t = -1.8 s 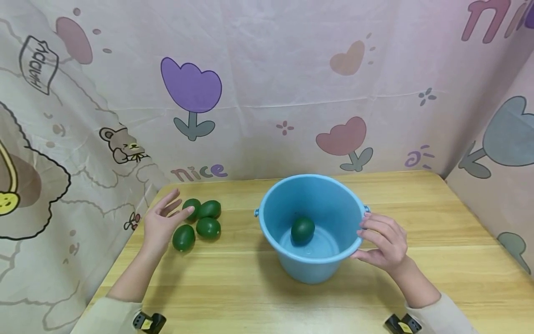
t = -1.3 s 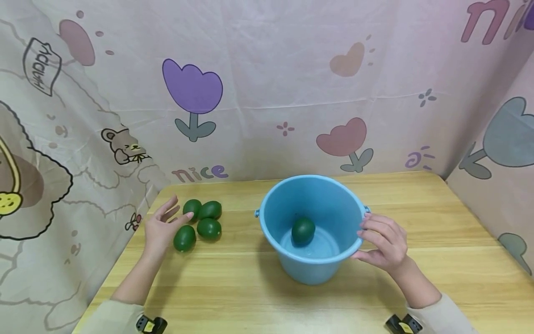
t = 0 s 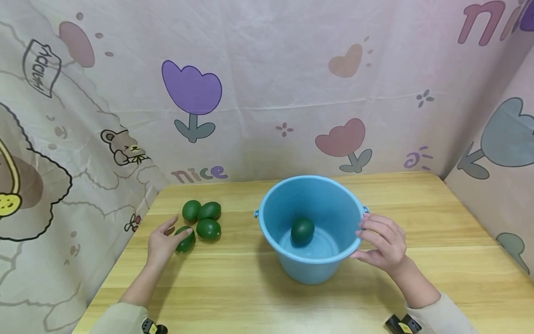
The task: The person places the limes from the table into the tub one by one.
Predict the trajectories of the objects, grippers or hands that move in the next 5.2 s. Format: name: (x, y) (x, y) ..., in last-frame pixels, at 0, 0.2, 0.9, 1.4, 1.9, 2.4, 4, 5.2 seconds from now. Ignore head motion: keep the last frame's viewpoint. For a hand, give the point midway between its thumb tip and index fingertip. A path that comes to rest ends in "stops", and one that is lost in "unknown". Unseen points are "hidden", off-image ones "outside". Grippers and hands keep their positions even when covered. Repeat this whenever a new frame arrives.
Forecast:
green lime: (184, 239) (184, 239) (184, 240) (184, 238) (182, 237) (181, 240) (196, 256) (220, 247)
left hand: (174, 225) (175, 226) (178, 232) (179, 233) (177, 236) (176, 239) (194, 258) (219, 248)

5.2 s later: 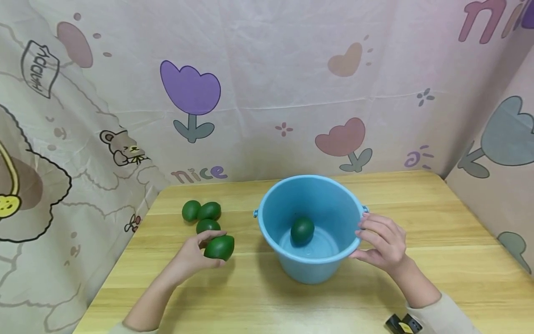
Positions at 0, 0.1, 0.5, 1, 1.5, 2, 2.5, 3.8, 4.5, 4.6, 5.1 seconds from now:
green lime: (219, 248) (221, 249) (226, 250) (233, 249) (236, 242) (238, 232) (246, 217) (290, 205) (307, 253) stops
left hand: (218, 249) (220, 250) (226, 251) (234, 252) (238, 244) (239, 232) (247, 217) (293, 205) (291, 199) (290, 199) (280, 196)

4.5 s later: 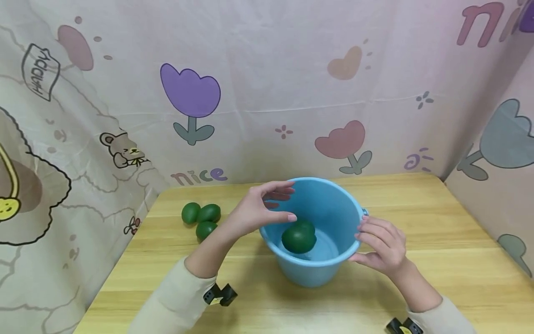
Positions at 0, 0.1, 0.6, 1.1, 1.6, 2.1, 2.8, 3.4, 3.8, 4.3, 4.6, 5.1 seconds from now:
left hand: (291, 201) (289, 201) (280, 198) (263, 197) (248, 198) (234, 200) (215, 202) (206, 210) (201, 216) (201, 227) stops

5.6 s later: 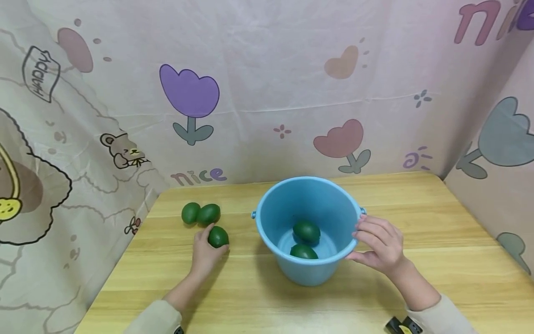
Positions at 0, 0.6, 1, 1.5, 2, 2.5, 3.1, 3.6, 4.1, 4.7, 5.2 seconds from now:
green lime: (218, 238) (218, 238) (219, 238) (217, 237) (215, 236) (216, 238) (224, 240) (227, 243) (225, 238) (227, 235) (226, 222)
left hand: (211, 237) (215, 236) (216, 238) (214, 239) (213, 237) (213, 239) (223, 240) (225, 244) (224, 239) (224, 236) (224, 223)

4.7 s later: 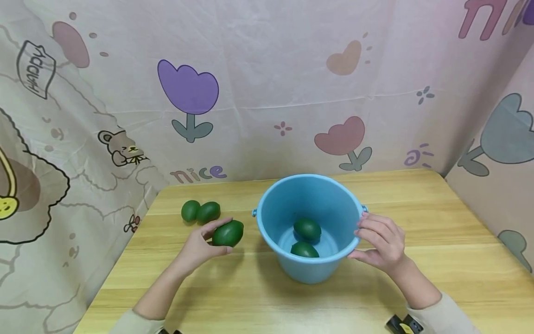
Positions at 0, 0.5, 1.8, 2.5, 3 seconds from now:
green lime: (228, 234) (226, 221) (239, 198) (260, 200) (279, 205)
left hand: (224, 234) (225, 222) (238, 199) (260, 200) (281, 207)

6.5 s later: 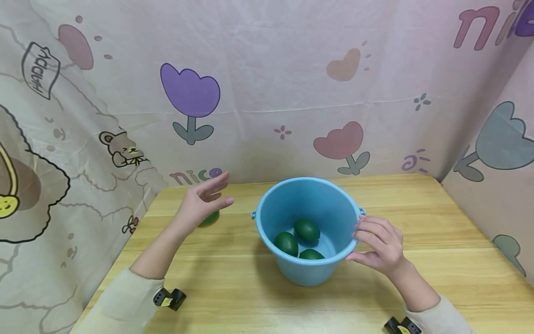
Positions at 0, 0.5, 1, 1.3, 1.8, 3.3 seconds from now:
left hand: (224, 187) (218, 188) (213, 190) (210, 190) (207, 192) (200, 193)

